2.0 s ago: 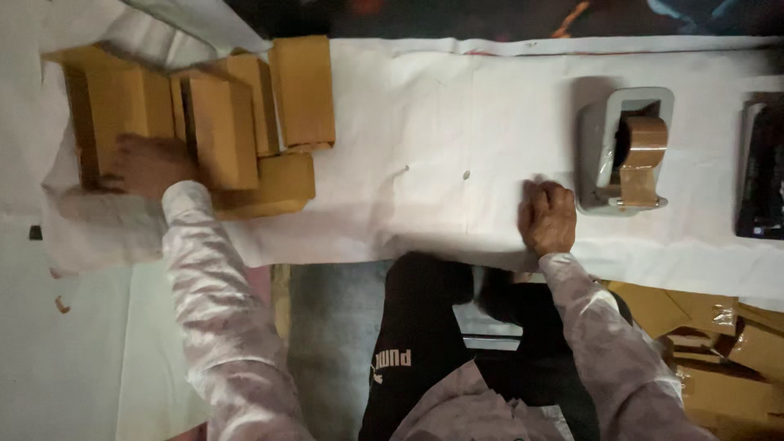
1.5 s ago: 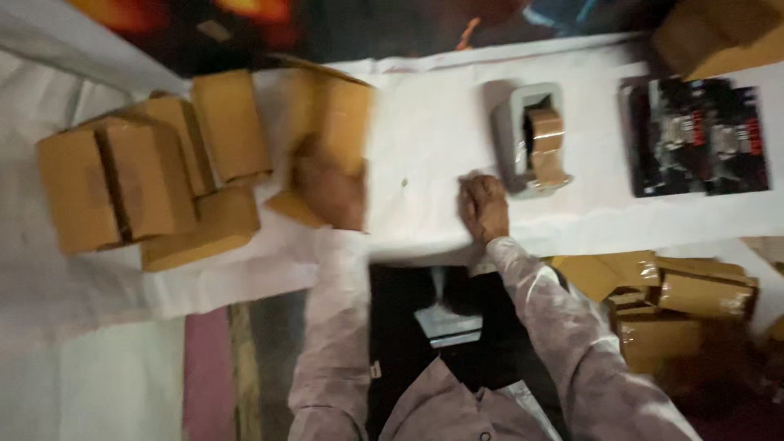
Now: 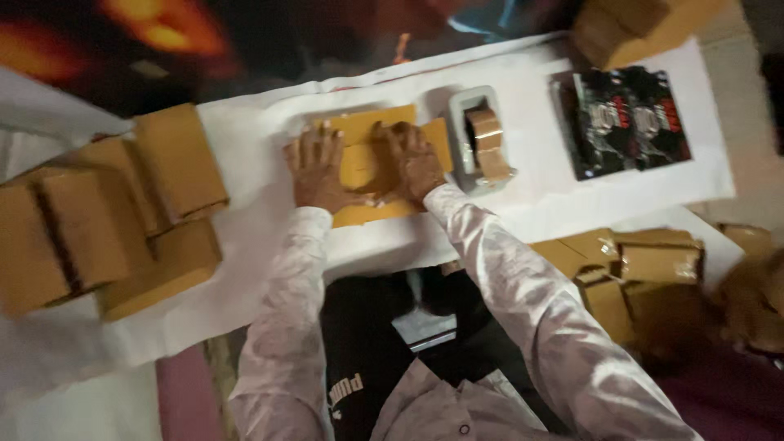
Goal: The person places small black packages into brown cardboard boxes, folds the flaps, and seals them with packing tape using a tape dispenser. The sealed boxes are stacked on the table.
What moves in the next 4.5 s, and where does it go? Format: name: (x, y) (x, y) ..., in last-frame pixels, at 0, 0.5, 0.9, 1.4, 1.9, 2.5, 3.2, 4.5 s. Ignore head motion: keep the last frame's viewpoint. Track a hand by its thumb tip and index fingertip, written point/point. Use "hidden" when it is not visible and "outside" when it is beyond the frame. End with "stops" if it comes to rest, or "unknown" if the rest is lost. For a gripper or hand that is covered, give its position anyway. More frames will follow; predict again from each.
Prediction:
black ULTRA package: (603, 120) (604, 109) (605, 114) (564, 185) (379, 164) (369, 150) (372, 162) (371, 161)
left hand: (370, 206)/(335, 130) (369, 207)/(337, 129) (370, 207)/(339, 129) (369, 207)/(335, 132) (365, 209)/(331, 132) (370, 204)/(319, 129) (369, 207)/(335, 141) (372, 200)/(340, 148)
right hand: (382, 207)/(388, 124) (577, 142)/(633, 119) (570, 160)/(639, 130) (576, 239)/(575, 201) (417, 193)/(389, 147) (413, 179)/(387, 131) (399, 177)/(392, 137) (408, 156)/(408, 149)

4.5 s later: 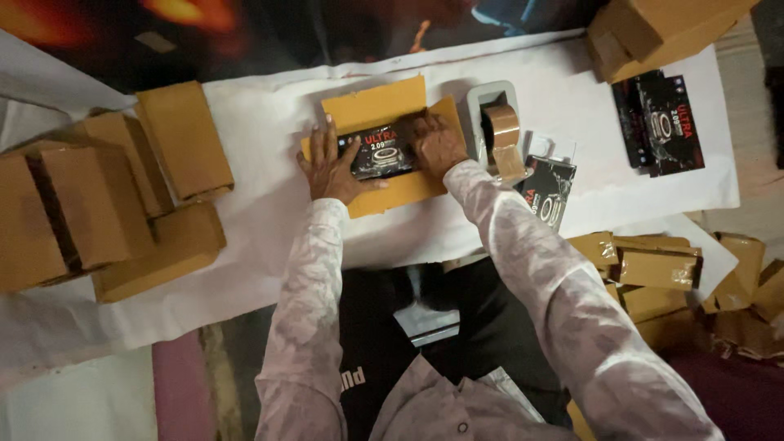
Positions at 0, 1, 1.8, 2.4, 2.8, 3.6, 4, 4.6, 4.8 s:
small brown cardboard box: (383, 147) (380, 156) (384, 144) (393, 160) (396, 154) (406, 149) stops
black ULTRA package: (387, 152) (377, 156) (379, 138) hidden hidden hidden hidden hidden hidden
left hand: (387, 190)/(358, 137) (362, 160)/(330, 146) (389, 137)/(354, 103) (417, 179)/(406, 136) (437, 187)/(430, 132) (455, 176)/(472, 139) stops
right hand: (423, 149)/(424, 141) (404, 178)/(417, 141) (413, 163)/(437, 142) (430, 171)/(447, 154) (503, 171)/(507, 163) (506, 158)/(505, 167) (511, 152)/(517, 161) (509, 184)/(509, 188) (509, 190)/(510, 196)

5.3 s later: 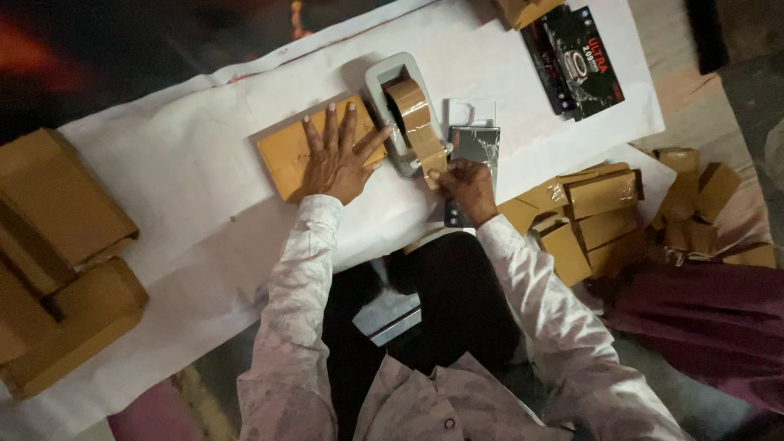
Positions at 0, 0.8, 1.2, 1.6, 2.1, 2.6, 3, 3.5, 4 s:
small brown cardboard box: (320, 147) (325, 144) (330, 150) (334, 154) (334, 149) stops
black ULTRA package with white inner tray: (472, 174) (483, 189) (481, 201) hidden hidden hidden hidden hidden hidden
strip of brown packing tape: (430, 159) (337, 140) (332, 150) (334, 154) (337, 149) stops
left hand: (377, 167)/(388, 124) (375, 154)/(369, 144) (374, 168)/(374, 158) (317, 156)/(304, 133) (309, 139)/(303, 120) (310, 140)/(294, 125) (303, 142)/(291, 127) (300, 141)/(286, 128) (362, 174)/(311, 121)
right hand: (437, 172)/(440, 172) (344, 136)/(354, 132) (338, 138)/(363, 131) (347, 134)/(363, 135) (354, 170)/(377, 164) (321, 205)/(326, 136) (304, 196)/(303, 137) (346, 221)/(366, 170) (445, 125)/(452, 121)

